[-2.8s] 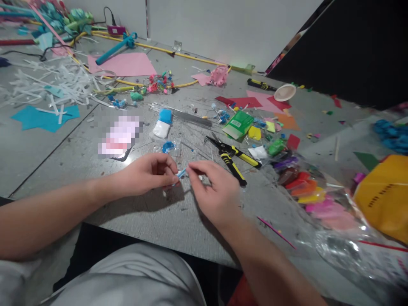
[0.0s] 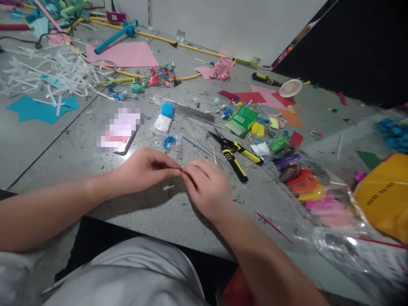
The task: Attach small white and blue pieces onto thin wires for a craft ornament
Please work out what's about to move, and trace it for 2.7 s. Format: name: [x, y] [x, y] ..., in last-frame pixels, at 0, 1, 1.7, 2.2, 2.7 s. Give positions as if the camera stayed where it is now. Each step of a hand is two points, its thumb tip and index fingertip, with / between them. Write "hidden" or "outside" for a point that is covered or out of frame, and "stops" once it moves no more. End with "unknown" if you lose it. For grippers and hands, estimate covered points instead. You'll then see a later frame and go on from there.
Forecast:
small blue and white clay piece: [182, 170] [184, 163] hidden hidden [182, 179]
left hand: [184, 173]/[180, 173] [182, 166]/[174, 172] [181, 157]/[168, 164] [182, 164]/[172, 171] [188, 184]/[174, 177]
right hand: [183, 173]/[183, 175] [196, 164]/[193, 170] [221, 162]/[210, 172] [178, 187]/[178, 186] [186, 182]/[186, 178]

